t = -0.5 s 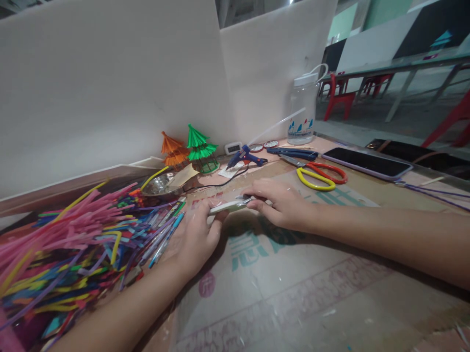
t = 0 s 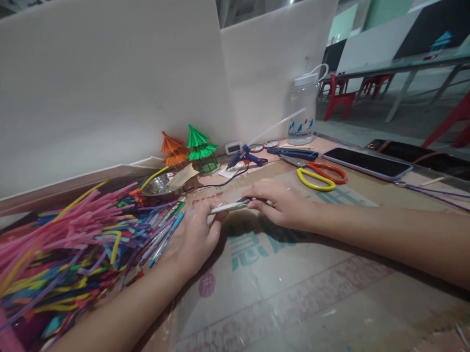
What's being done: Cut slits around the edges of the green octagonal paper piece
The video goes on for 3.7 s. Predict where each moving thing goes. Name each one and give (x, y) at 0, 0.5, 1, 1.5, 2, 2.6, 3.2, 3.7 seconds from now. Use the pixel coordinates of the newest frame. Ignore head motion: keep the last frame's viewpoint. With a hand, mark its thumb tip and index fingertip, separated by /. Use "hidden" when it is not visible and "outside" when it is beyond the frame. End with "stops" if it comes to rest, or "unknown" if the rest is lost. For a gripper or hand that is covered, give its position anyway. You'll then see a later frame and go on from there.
small metal snips: (249, 199) (252, 203) (251, 203) (253, 187) (251, 204) (249, 204) (252, 192) (252, 199)
right hand: (248, 204)/(241, 201) (246, 208)/(241, 204) (246, 206)/(240, 205) (250, 190)/(243, 186) (247, 209)/(238, 204) (246, 205)/(239, 205) (249, 196)/(243, 192) (248, 203)/(244, 201)

